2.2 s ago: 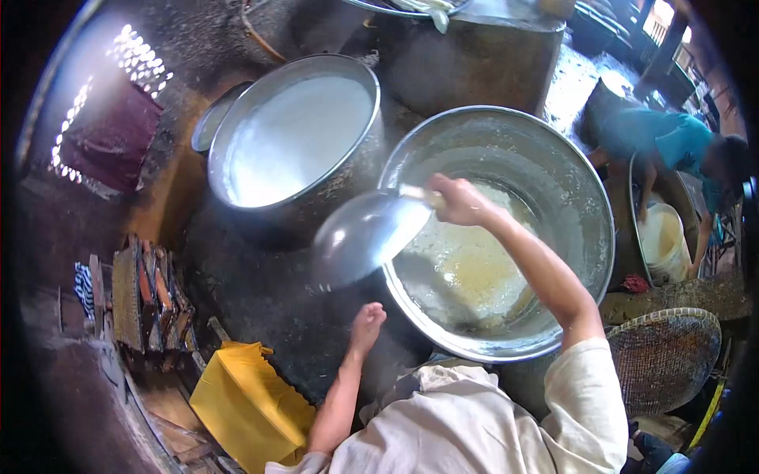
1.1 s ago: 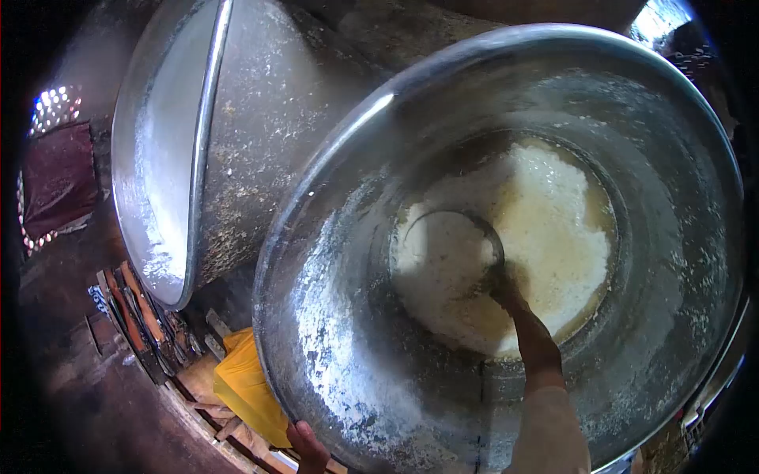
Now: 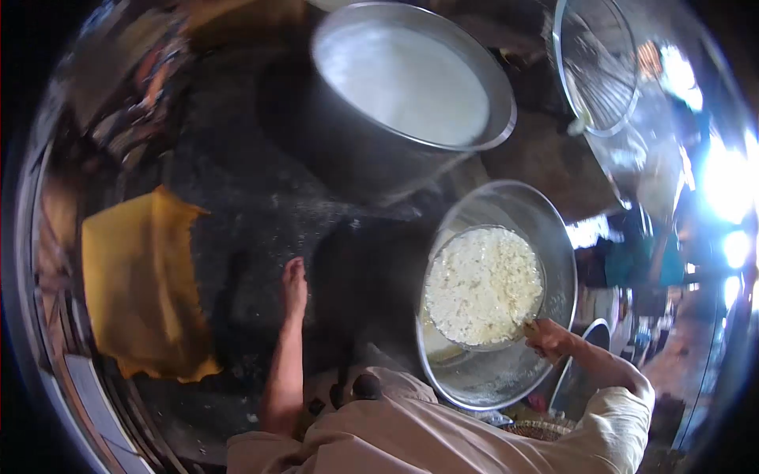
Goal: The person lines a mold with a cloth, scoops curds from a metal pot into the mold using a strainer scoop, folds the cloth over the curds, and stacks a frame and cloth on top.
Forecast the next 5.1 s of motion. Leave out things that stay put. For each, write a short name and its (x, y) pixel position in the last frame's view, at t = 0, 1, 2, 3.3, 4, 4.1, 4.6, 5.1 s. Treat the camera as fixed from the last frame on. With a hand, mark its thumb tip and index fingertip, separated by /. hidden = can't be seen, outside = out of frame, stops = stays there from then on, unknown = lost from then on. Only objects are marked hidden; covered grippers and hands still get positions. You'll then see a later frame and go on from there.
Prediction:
metal scoop with wooden handle: (484, 288) (191, 351) (614, 213) (542, 278) (613, 289) (607, 297) (330, 378) (176, 376)
left hand: (304, 263)/(306, 261) (270, 441)/(264, 434) (555, 310)/(544, 299) (581, 266)/(566, 268) (552, 308)/(543, 301) (496, 347)/(488, 337) outside/(296, 471) outside
right hand: (531, 350)/(530, 339) (239, 392)/(235, 384) (608, 270)/(602, 267) (534, 302)/(534, 303) (625, 336)/(626, 337) (624, 343)/(626, 343) (421, 424)/(417, 414) (224, 408)/(223, 404)

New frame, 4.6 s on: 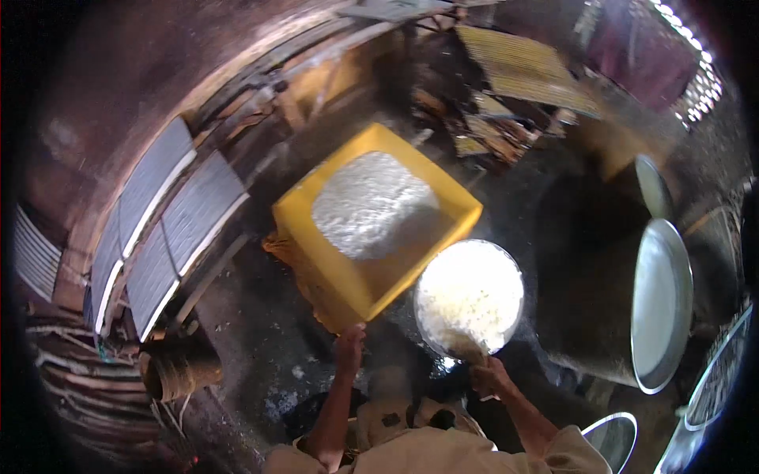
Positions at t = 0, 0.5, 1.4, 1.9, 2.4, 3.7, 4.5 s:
metal scoop with wooden handle: (468, 299) (363, 212) (644, 373) (488, 459) (511, 463) (548, 348) (367, 215)
left hand: (359, 330)/(362, 325) (313, 340)/(322, 337) (571, 392)/(568, 386) (590, 409)/(581, 401) (587, 406)/(586, 391) (416, 363)/(416, 351) (295, 362)/(301, 359)
right hand: (474, 370)/(473, 366) (366, 256)/(365, 255) (616, 407)/(611, 409) (493, 441)/(493, 439) (505, 456)/(502, 456) (546, 410)/(544, 409) (364, 260)/(367, 261)

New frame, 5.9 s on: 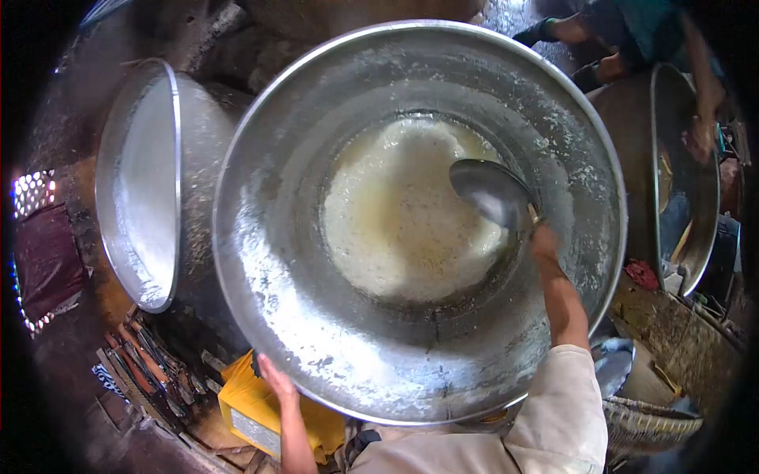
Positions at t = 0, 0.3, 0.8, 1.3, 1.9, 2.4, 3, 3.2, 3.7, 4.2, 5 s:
metal scoop with wooden handle: (493, 194) (463, 236) (432, 292) (377, 367) (255, 448) (267, 449) (236, 434) (194, 443) (286, 346) (387, 256) (355, 332)
left hand: (267, 362)/(259, 350) (260, 358)/(263, 353) (264, 358)/(263, 354) (243, 413)/(244, 392) outside outside outside outside (244, 391)/(249, 380) (241, 376)/(247, 370) (242, 376)/(250, 372)
right hand: (534, 235)/(540, 228) (505, 237)/(510, 236) (480, 295)/(476, 285) (465, 409)/(468, 402) outside/(281, 467) (291, 455)/(292, 449) (253, 435)/(250, 430) (214, 438)/(206, 432) (318, 386)/(326, 377) (423, 281)/(429, 273) (393, 344)/(395, 340)

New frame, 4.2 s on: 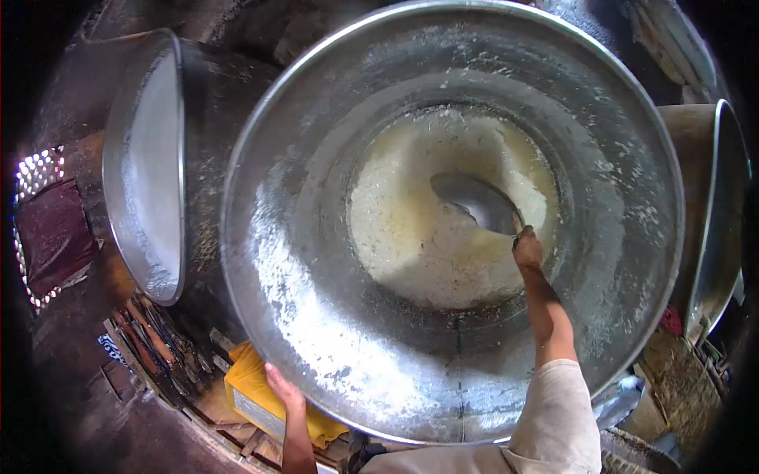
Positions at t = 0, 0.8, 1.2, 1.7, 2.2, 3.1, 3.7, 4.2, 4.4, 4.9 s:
metal scoop with wooden handle: (477, 207) (423, 304) (400, 365) (313, 456) (274, 451) (187, 465) (575, 164) (509, 114) (472, 148) (465, 216)
left hand: (267, 366)/(274, 354) (267, 365)/(279, 358) (256, 415)/(255, 398) outside outside outside (308, 341)/(332, 313) (312, 326)/(318, 314) (305, 350)/(310, 338) (313, 316)/(334, 310)
right hand: (520, 243)/(527, 234) (476, 321)/(477, 316) (486, 424)/(491, 424) outside (313, 465)/(314, 462) (217, 467)/(203, 457) (595, 256)/(592, 256) (552, 157)/(557, 154) (519, 178)/(518, 167) (532, 245)/(527, 235)

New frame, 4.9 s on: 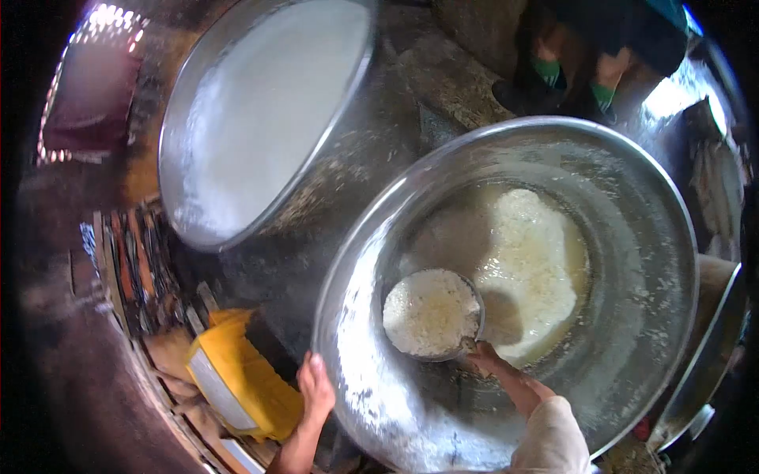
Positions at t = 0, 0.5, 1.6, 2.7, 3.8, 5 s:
metal scoop with wooden handle: (433, 314) (442, 418) (217, 411) (262, 346) (496, 242) (231, 408)
left hand: (315, 357)/(323, 354) (259, 410)/(264, 397) outside (274, 408)/(283, 394) (295, 368)/(287, 362) (230, 435)/(231, 427)
right hand: (471, 354)/(471, 346) outside (240, 428)/(242, 427) (307, 415)/(325, 413) (489, 289)/(492, 286) (264, 459)/(267, 453)

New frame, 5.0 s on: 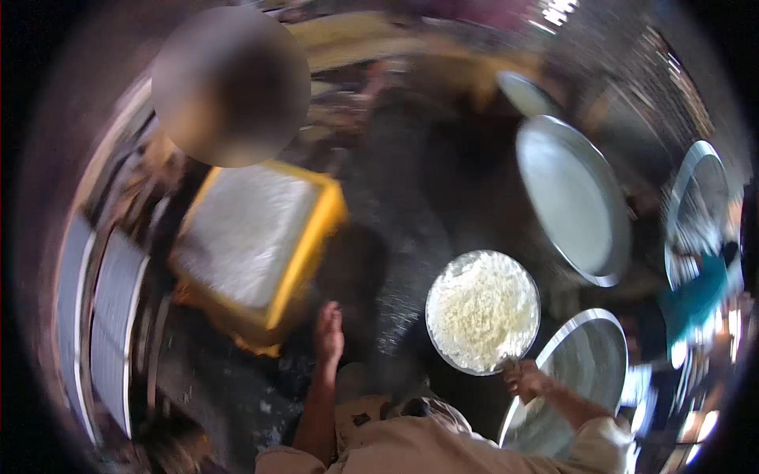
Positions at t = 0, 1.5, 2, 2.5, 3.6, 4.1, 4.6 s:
metal scoop with wooden handle: (483, 313) (406, 158) (543, 389) (509, 408) (584, 365) (421, 295) (241, 235)
left hand: (335, 313)/(335, 304) (409, 303)/(402, 293) (550, 339)/(540, 335) (545, 334)/(530, 324) (529, 337)/(524, 325) (330, 319)/(317, 307) (294, 319)/(275, 310)
right hand: (508, 375)/(504, 371) (428, 231)/(439, 225) (522, 414)/(519, 415) (493, 428)/(494, 429) (583, 412)/(582, 412) (455, 357)/(452, 359) (253, 285)/(255, 286)

